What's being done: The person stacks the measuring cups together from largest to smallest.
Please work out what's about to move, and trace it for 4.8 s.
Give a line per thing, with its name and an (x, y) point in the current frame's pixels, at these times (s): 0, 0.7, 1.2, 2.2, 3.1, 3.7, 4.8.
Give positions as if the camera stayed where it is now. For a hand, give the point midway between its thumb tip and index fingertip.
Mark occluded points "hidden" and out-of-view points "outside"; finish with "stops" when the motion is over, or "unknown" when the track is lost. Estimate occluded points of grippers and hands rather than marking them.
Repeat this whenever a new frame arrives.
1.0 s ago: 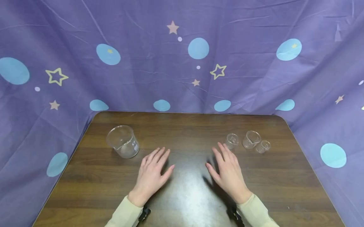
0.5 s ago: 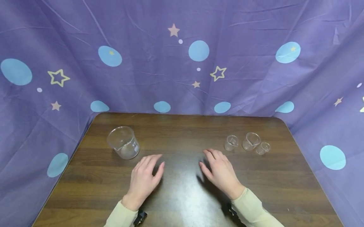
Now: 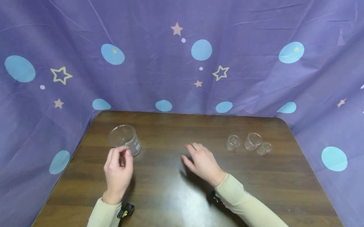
large glass beaker: (125, 139) (125, 139) (125, 139) (127, 140) (142, 146) (165, 151) (191, 157)
left hand: (123, 150) (102, 142) (103, 138) (108, 136) (124, 142) (148, 148) (177, 154)
right hand: (180, 151) (151, 142) (132, 139) (127, 138) (144, 142) (168, 149) (195, 154)

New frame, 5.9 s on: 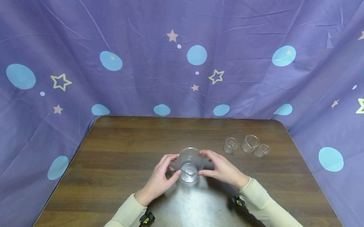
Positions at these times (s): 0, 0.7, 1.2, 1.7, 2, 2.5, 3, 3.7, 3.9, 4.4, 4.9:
left hand: (176, 164) (177, 169) (178, 169) (184, 167) stops
right hand: (194, 163) (194, 168) (193, 169) (193, 168) (193, 168) (204, 162) (230, 150) (247, 142) stops

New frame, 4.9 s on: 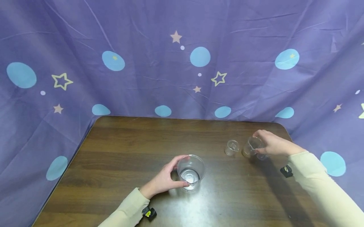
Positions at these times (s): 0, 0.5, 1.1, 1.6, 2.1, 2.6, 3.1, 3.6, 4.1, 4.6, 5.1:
medium glass beaker: (253, 148) (254, 149) (249, 151) (242, 153) (232, 153) (222, 152) (211, 155) (206, 158) (198, 164) (193, 167) (192, 171)
right hand: (251, 145) (251, 146) (245, 147) (240, 149) (231, 151) (220, 149) (208, 151) (202, 156) (195, 162) (189, 167) (187, 170)

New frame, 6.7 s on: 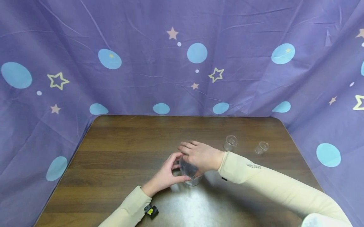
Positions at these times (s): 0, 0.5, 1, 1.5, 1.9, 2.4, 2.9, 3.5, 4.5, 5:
right hand: (185, 168) (185, 168) (186, 167) (186, 167) (195, 163) (207, 154) (220, 146) (229, 143) (229, 139) (230, 144)

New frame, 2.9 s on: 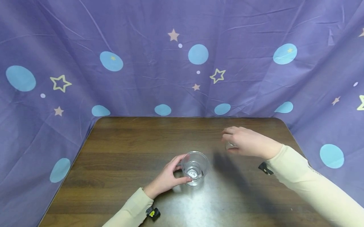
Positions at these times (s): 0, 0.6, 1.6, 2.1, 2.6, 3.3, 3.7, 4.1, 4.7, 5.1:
small glass beaker: (231, 144) (231, 144) (233, 145) (233, 146) (233, 148) (231, 151) (228, 153) (224, 153) (215, 154) (207, 157)
right hand: (222, 147) (230, 144) (231, 140) (232, 145) (233, 148) (231, 151) (226, 151) (222, 151) (214, 152) (206, 155)

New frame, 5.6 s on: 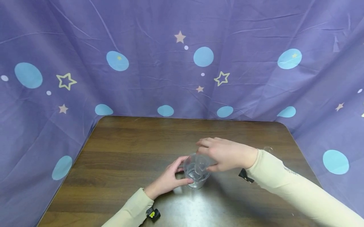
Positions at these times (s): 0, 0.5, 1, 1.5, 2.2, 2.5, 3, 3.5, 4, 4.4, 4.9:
small glass beaker: (202, 165) (198, 168) (196, 169) (196, 170) stops
right hand: (199, 163) (194, 167) (192, 169) (192, 169) (193, 169) (192, 169) (192, 168) (193, 166) (204, 162) (212, 158) (229, 154)

